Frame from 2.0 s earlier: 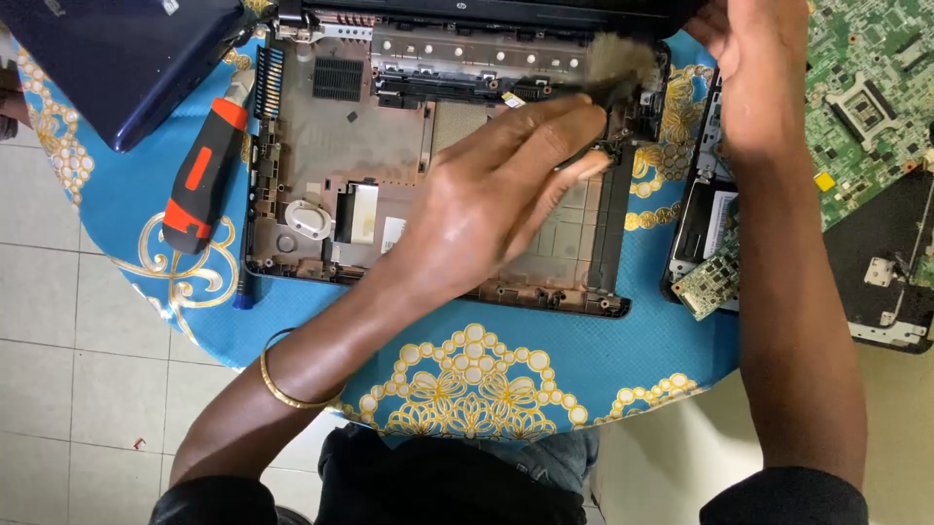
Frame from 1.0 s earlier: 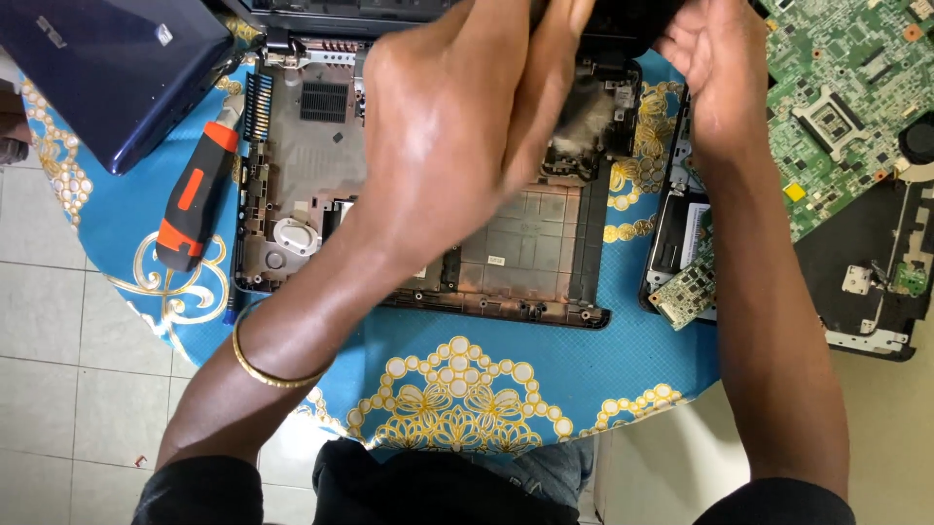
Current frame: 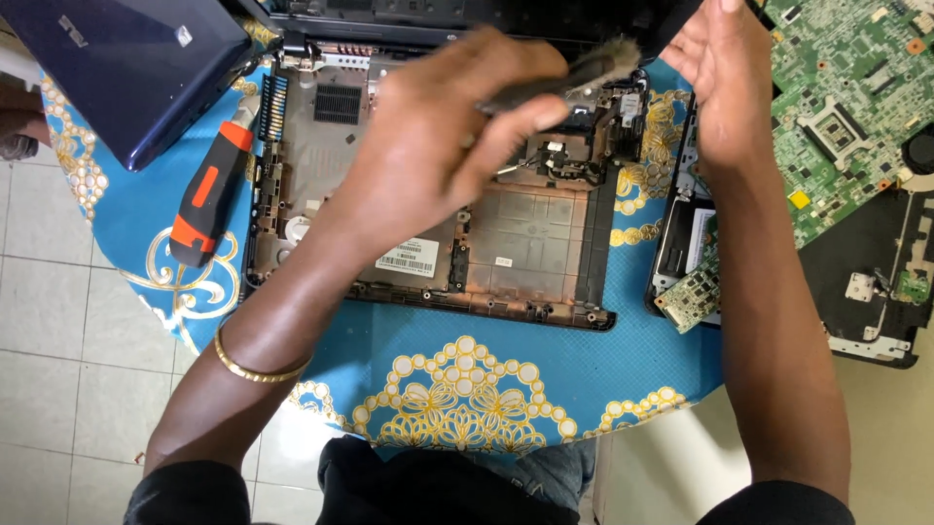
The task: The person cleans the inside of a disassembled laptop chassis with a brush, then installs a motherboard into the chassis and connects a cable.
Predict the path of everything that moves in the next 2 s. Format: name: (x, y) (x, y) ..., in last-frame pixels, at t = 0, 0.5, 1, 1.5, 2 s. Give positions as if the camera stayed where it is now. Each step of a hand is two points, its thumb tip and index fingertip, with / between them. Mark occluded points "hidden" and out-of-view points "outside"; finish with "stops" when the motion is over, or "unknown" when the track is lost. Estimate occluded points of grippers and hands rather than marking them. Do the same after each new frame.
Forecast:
black-handled paintbrush: (555, 83) (437, 93) (216, 124) (280, 123) (318, 122)
left hand: (556, 114)/(561, 69) (468, 90)/(460, 90) (241, 124)/(204, 61) (261, 129)/(283, 93) (300, 173)/(295, 137)
right hand: (734, 7)/outside (734, 5)/outside outside outside (745, 1)/(681, 31)

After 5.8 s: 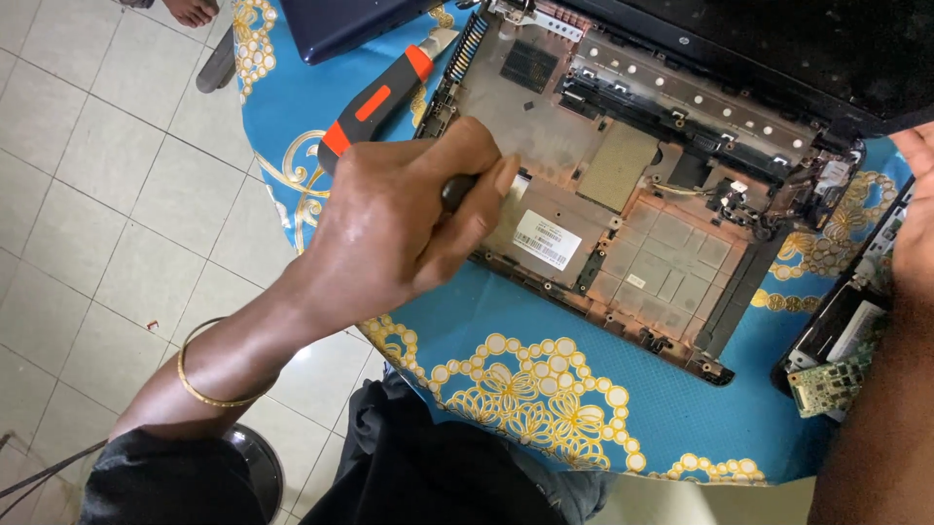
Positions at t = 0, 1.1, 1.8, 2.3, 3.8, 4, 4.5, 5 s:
black-handled paintbrush: (460, 193) (526, 300) (656, 302) (794, 293) (711, 54) (855, 102) (931, 193) (802, 113)
left hand: (504, 173)/(477, 201) (581, 291)/(545, 301) (723, 310)/(671, 311) (833, 332)/(817, 287) outside/(705, 1) (915, 86)/(910, 83) (899, 228)/(820, 223) (806, 65)/(746, 73)
right hand: outside/(891, 129) outside outside outside outside outside outside outside

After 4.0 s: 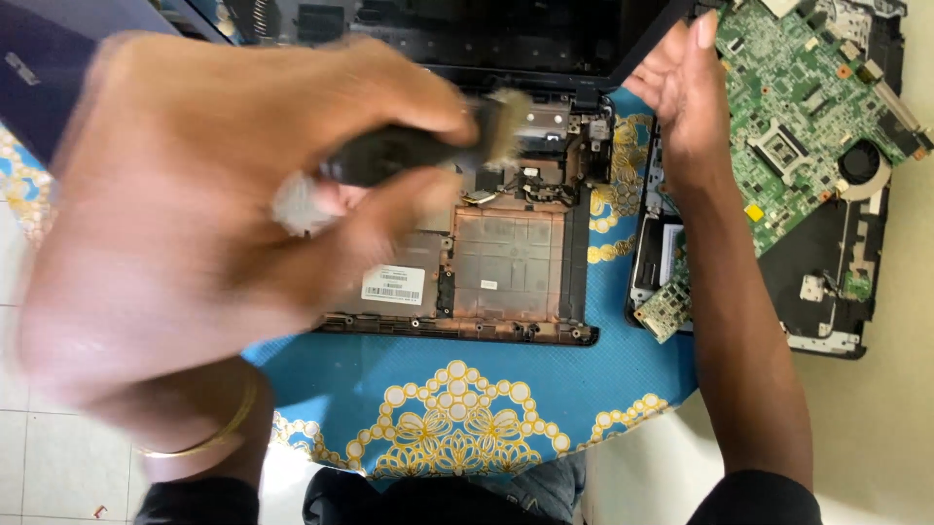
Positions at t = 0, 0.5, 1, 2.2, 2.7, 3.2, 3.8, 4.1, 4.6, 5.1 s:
black-handled paintbrush: (416, 149) (572, 165) (459, 136) (572, 152) (578, 121) (547, 143) (433, 146) (456, 158) (411, 58) (348, 162)
left hand: (446, 124)/(445, 121) (568, 199)/(516, 216) (438, 100)/(400, 121) (560, 133)/(543, 141) (561, 103)/(533, 133) (567, 149)/(541, 129) (431, 142)/(362, 152) (463, 126)/(394, 131) (441, 64)/(401, 88) (368, 130)/(323, 167)
right hand: (714, 36)/(669, 89) (715, 38)/outside (709, 37)/outside (717, 38)/(679, 89) (715, 39)/(678, 93) (716, 32)/(612, 3) (712, 36)/outside (712, 38)/outside (712, 39)/outside (708, 41)/(611, 8)

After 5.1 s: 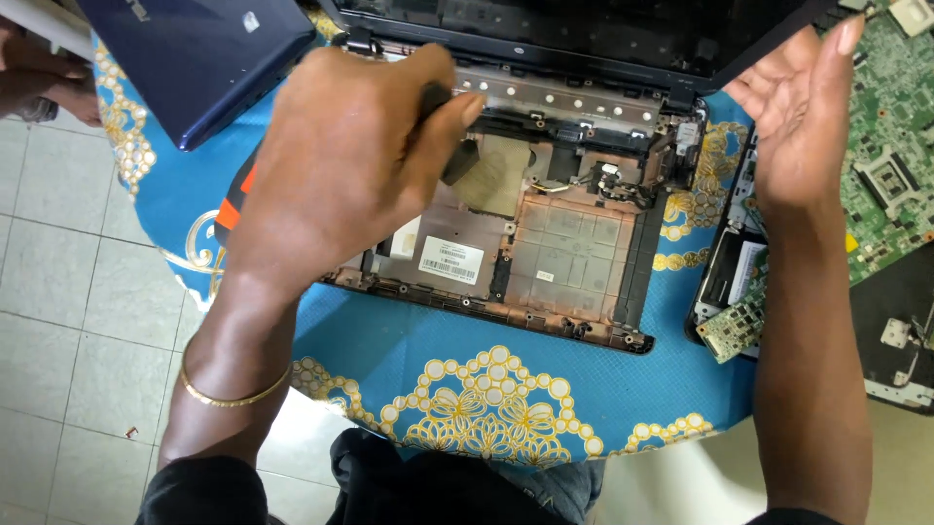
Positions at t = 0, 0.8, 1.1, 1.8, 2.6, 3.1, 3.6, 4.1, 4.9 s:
black-handled paintbrush: (445, 128) (274, 157) (242, 91) (312, 91) (313, 77) (684, 170) (411, 87) (582, 191) (630, 345)
left hand: (470, 99)/(420, 131) (267, 135)/(245, 171) (227, 73)/(220, 109) (298, 81)/(289, 114) (289, 64)/(302, 104) (681, 217)/(696, 163) (398, 154)/(378, 94) (584, 234)/(573, 195) (639, 361)/(634, 346)
right hand: (858, 44)/(735, 2) (844, 49)/(735, 68) (840, 49)/(726, 35) (838, 51)/(723, 27) (849, 49)/(737, 59) (859, 42)/(754, 35) (864, 49)/(737, 3) (868, 46)/outside (862, 39)/(734, 42)

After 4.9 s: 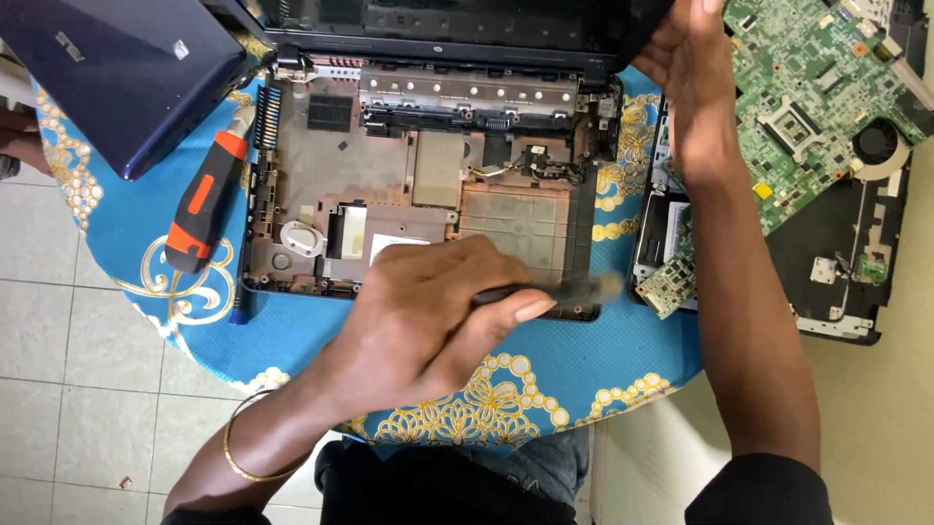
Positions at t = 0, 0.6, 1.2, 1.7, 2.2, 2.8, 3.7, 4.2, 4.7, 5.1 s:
black-handled paintbrush: (533, 292) (487, 303) (333, 293) (407, 314) (319, 341) (189, 318) (446, 328) (547, 254) (578, 200) (589, 230)
left hand: (537, 303)/(540, 294) (481, 313)/(464, 319) (304, 264)/(287, 321) (389, 339)/(371, 331) (346, 390)/(313, 393) (173, 336)/(154, 363) (420, 374)/(413, 343) (543, 282)/(522, 290) (562, 210)/(524, 259) (589, 203)/(564, 229)
right hand: outside/(624, 16) (714, 8)/outside outside (715, 4)/outside (697, 15)/outside (697, 20)/outside (712, 23)/(653, 29) (710, 11)/(636, 21) (699, 25)/(639, 23) (693, 11)/(636, 16)

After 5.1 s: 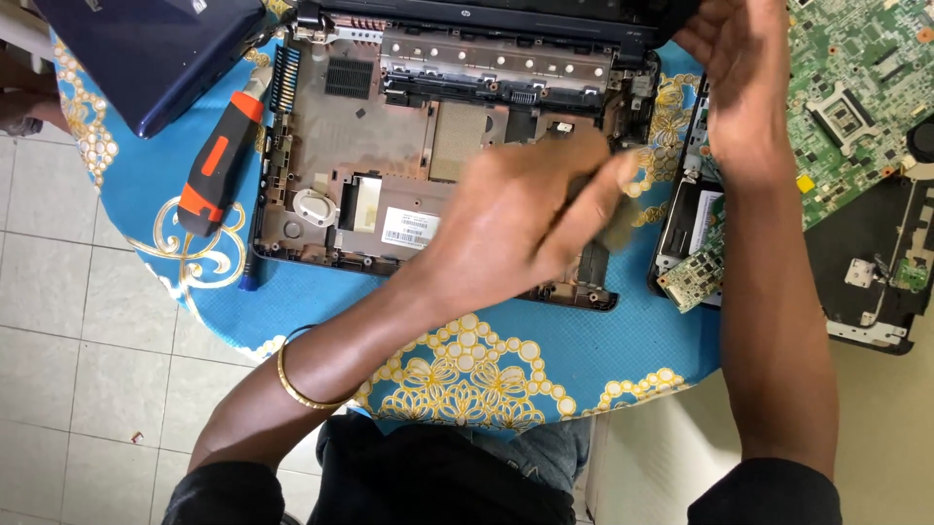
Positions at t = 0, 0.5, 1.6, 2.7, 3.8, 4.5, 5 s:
black-handled paintbrush: (616, 211) (607, 88) (494, 158) (325, 163) (387, 331) stops
left hand: (623, 178)/(591, 207) (591, 65)/(557, 114) (518, 201)/(491, 188) (332, 161)/(330, 167) (293, 312)/(301, 294) (559, 422)/(561, 409) (531, 374)/(536, 357)
right hand: outside outside outside outside outside (916, 12)/outside unknown

